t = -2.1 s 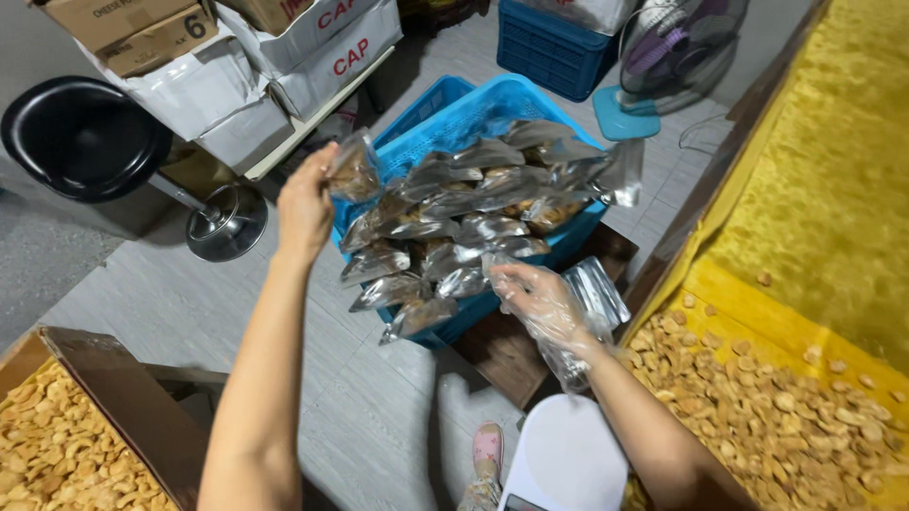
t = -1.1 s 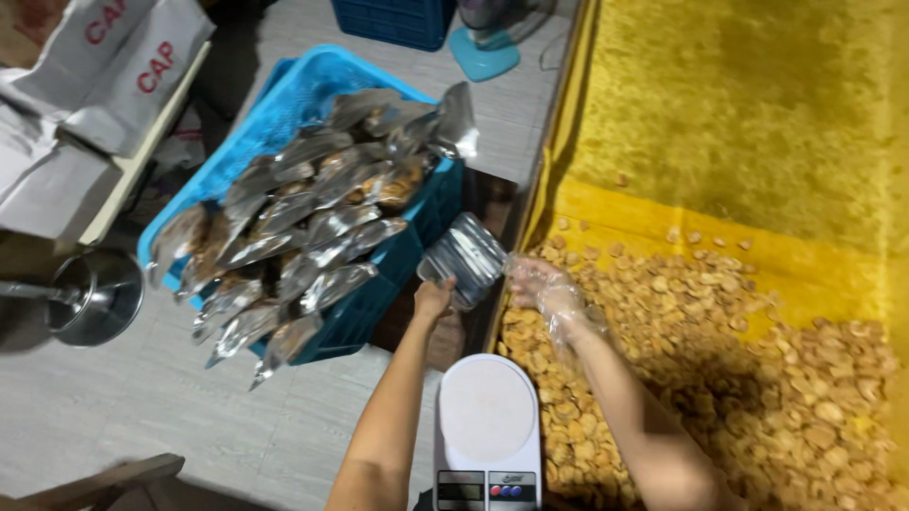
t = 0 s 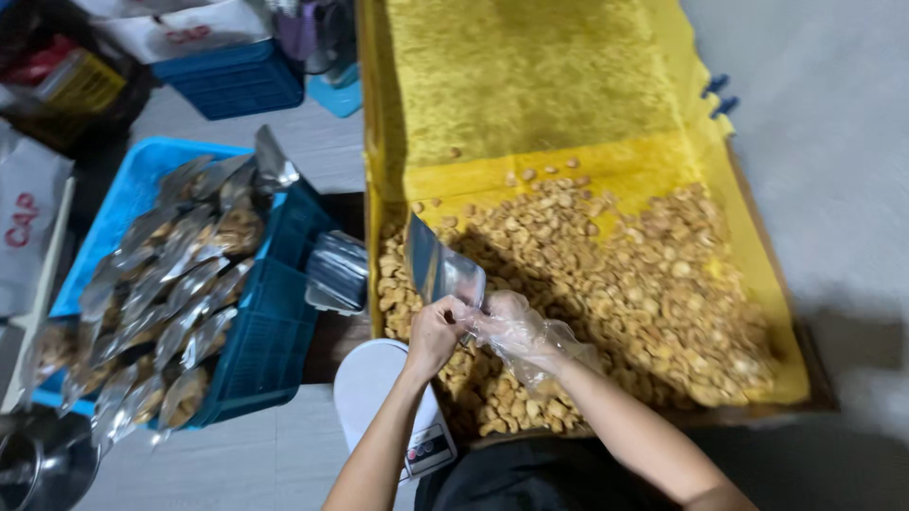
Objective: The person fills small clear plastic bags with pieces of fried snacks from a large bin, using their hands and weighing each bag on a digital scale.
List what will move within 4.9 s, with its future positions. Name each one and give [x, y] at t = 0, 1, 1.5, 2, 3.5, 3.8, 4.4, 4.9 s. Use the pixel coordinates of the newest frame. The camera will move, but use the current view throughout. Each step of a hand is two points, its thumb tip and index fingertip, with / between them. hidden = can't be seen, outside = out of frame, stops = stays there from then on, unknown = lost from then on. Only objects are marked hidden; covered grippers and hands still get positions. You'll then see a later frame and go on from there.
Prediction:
clear silver-backed plastic pouch: [442, 270] [553, 275] [530, 266] [526, 288] [558, 274] [546, 275] [491, 260] [496, 267]
left hand: [466, 316]/[463, 321] [529, 305]/[537, 291] [512, 303]/[491, 256] [450, 277]/[444, 254] [475, 262]/[482, 266] [525, 291]/[524, 278] [459, 276]/[485, 233] [459, 287]/[479, 242]
right hand: [467, 315]/[462, 300] [542, 298]/[537, 302] [527, 265]/[526, 278] [586, 280]/[574, 262] [621, 272]/[607, 270] [565, 281]/[551, 269] [537, 378]/[539, 322] [672, 286]/[690, 274]

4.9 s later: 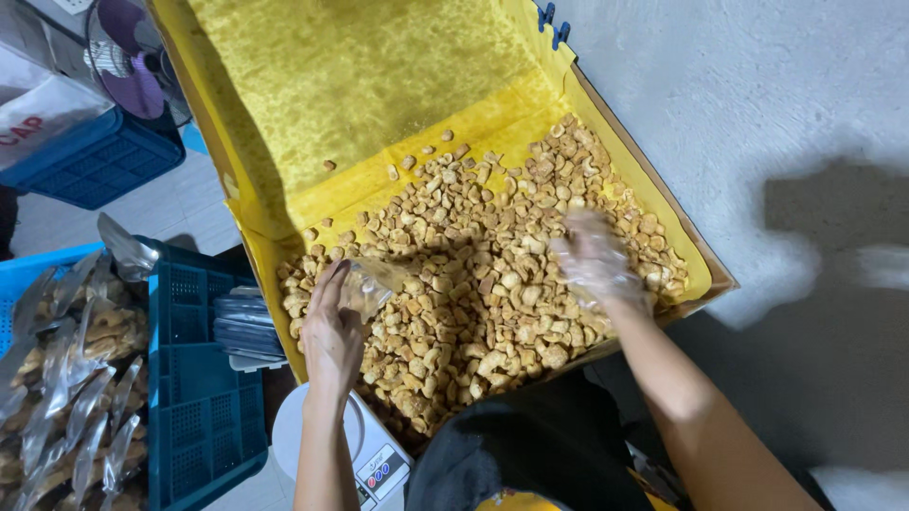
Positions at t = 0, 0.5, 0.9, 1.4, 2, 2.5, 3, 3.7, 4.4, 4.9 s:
clear silver-backed plastic pouch: [369, 287] [375, 292] [367, 302] [432, 280] [474, 245] [454, 287] [398, 306] [427, 277] [446, 250] [450, 261]
handful of fried snack pieces: hidden hidden [491, 280] [519, 256] [479, 242] hidden hidden hidden hidden hidden
handful of fried snack pieces: hidden hidden hidden hidden hidden hidden [517, 249] [524, 250] [447, 246] hidden
left hand: [336, 321]/[342, 268] [340, 325]/[349, 271] [341, 331]/[347, 277] [420, 307]/[414, 257] [481, 269]/[456, 228] [427, 312]/[446, 271] [387, 332]/[384, 287] [409, 304]/[404, 247] [451, 270]/[433, 226] [431, 271]/[437, 230]
right hand: [553, 244]/[570, 225] [470, 254]/[502, 228] [476, 304]/[478, 261] [511, 222]/[492, 214] [497, 211]/[479, 179] [569, 173]/[574, 162] [505, 270]/[519, 224] [514, 234]/[499, 217] [466, 184]/[435, 195] [468, 215]/[455, 169]

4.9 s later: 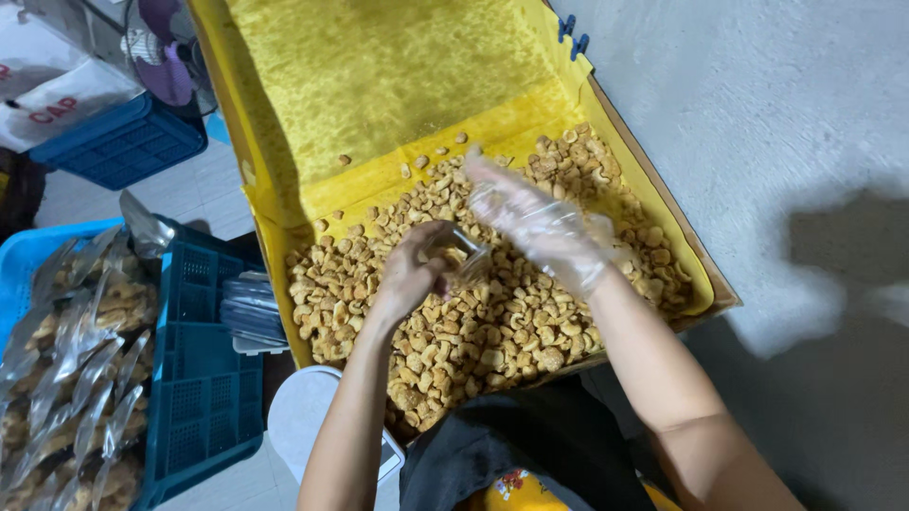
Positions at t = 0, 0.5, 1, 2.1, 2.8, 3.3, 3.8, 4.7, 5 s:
clear silver-backed plastic pouch: [457, 257] [427, 285] [422, 276] [442, 259] [423, 267] [435, 271] [401, 286] [423, 276] [413, 293]
handful of fried snack pieces: hidden hidden [554, 255] [477, 209] [477, 214] [423, 265] hidden hidden hidden
left hand: [437, 265]/[447, 225] [407, 302]/[421, 262] [403, 296]/[414, 249] [420, 275]/[418, 229] [407, 288]/[414, 247] [407, 281]/[415, 242] [384, 301]/[397, 259] [400, 295]/[408, 253] [385, 308]/[399, 270]
right hand: [476, 210]/[466, 165] [633, 257]/[682, 249] [548, 279]/[546, 251] [475, 172]/[458, 166] [500, 164]/[463, 174] [414, 224]/[393, 215] [495, 328]/[500, 310] [446, 262]/[431, 242] [499, 209]/[490, 199]

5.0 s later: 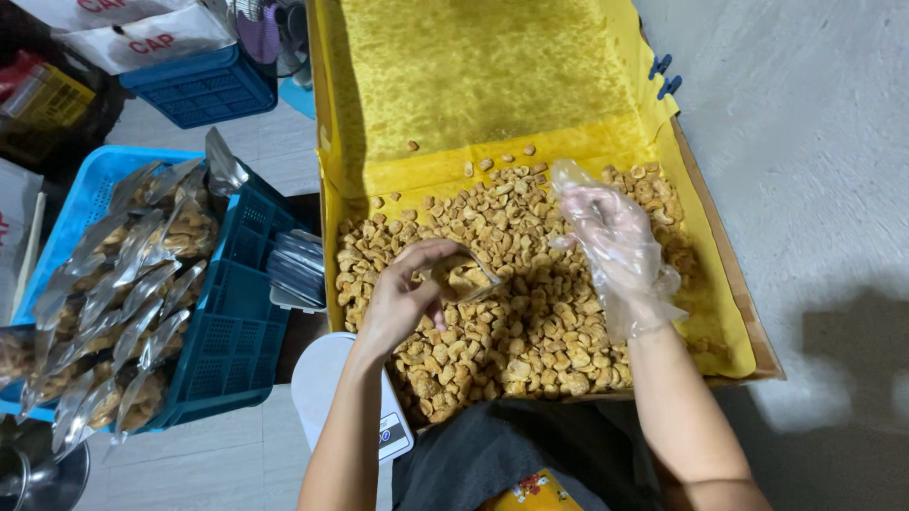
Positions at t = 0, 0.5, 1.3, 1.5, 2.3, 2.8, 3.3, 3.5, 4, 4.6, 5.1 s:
clear silver-backed plastic pouch: [460, 277] [335, 333] [268, 383] [268, 385] [268, 385] [268, 385] [268, 385] [268, 385] [268, 385] [292, 310] [334, 195]
left hand: [436, 283]/[457, 250] [292, 366]/[301, 318] [222, 428]/[219, 415] [183, 444]/[205, 444] [218, 459]/[173, 449] [207, 479]/[157, 466] [206, 469]/[155, 449] [223, 450]/[175, 426] [259, 436]/[197, 399] [234, 296]/[227, 298] [279, 200]/[237, 143]
right hand: [566, 212]/[559, 201] [480, 292]/[479, 280] [353, 332]/[349, 324] [345, 334]/[342, 325] [404, 347]/[386, 333] [379, 321]/[364, 305] [241, 376]/[213, 365] [303, 308]/[290, 295] [431, 320]/[420, 285] [395, 352]/[384, 345] [434, 241]/[409, 229]

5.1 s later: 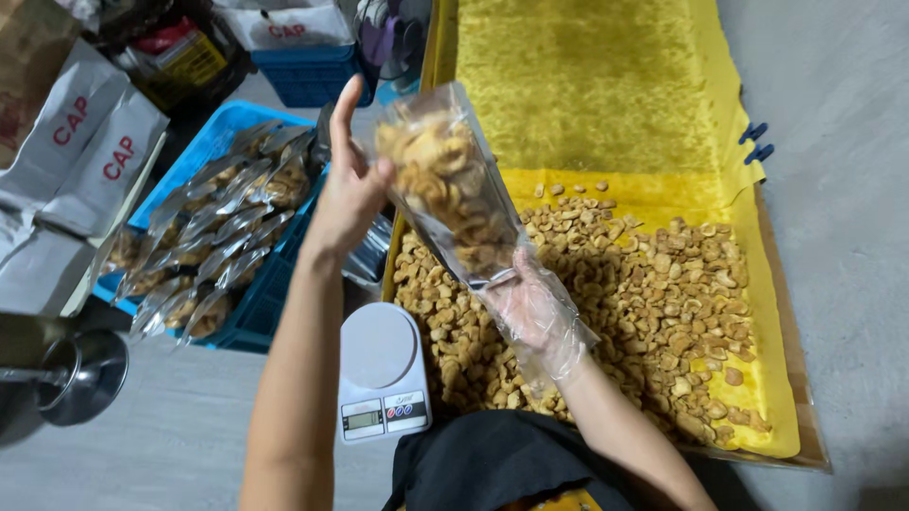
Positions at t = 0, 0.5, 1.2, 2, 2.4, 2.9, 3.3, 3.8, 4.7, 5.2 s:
clear silver-backed plastic pouch: [446, 185] [455, 139] [466, 119] [480, 156] [424, 214] [362, 266] [440, 270] [469, 260] [504, 249] [485, 249]
left hand: [409, 175]/[380, 123] [435, 176]/[380, 129] [473, 224]/[400, 155] [484, 225]/[441, 155] [456, 266]/[395, 201] [392, 304]/[332, 258] [457, 314]/[407, 256] [482, 307]/[435, 244] [478, 203]/[504, 187] [448, 230]/[465, 226]
right hand: [517, 248]/[494, 234] [525, 224]/[492, 211] [525, 215]/[500, 192] [533, 228]/[501, 208] [550, 285]/[539, 271] [523, 324]/[521, 318] [546, 262]/[545, 248] [562, 190]/[564, 173] [554, 276]/[533, 257] [533, 285]/[523, 271]

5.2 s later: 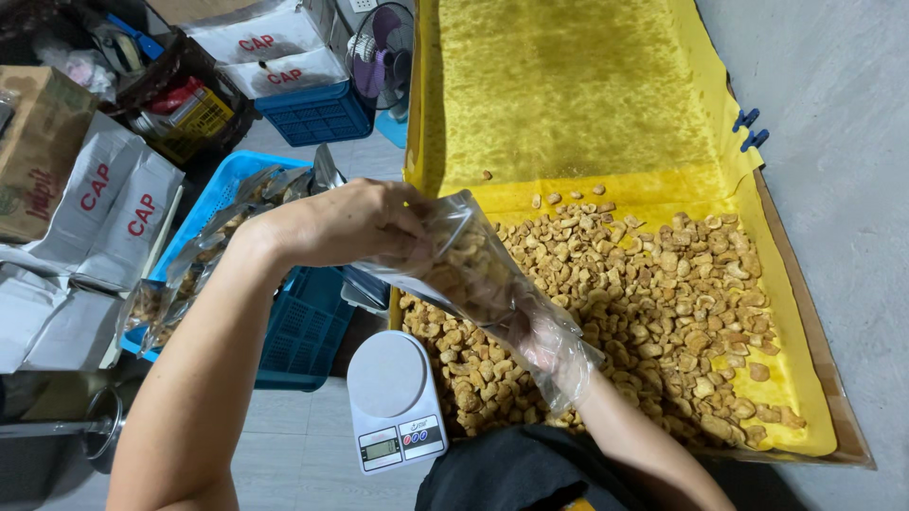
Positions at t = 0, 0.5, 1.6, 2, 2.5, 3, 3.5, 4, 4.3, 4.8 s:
clear silver-backed plastic pouch: [457, 261] [451, 241] [579, 259] [419, 300] [398, 330] [413, 302] [414, 288] [424, 285] [481, 270] [458, 283]
left hand: [412, 248]/[430, 241] [422, 225]/[414, 211] [524, 351]/[491, 299] [448, 338]/[416, 309] [425, 357]/[391, 337] [435, 330]/[404, 318] [435, 320]/[400, 282] [443, 335]/[405, 280] [501, 320]/[451, 261] [428, 254]/[421, 246]
right hand: [515, 289]/[504, 277] [503, 290]/[482, 271] [598, 300]/[573, 276] [522, 326]/[517, 320] [532, 219]/[529, 215] [521, 235]/[525, 240] [434, 230]/[407, 218] [524, 266]/[511, 255] [518, 323]/[501, 304] [561, 340]/[539, 315]

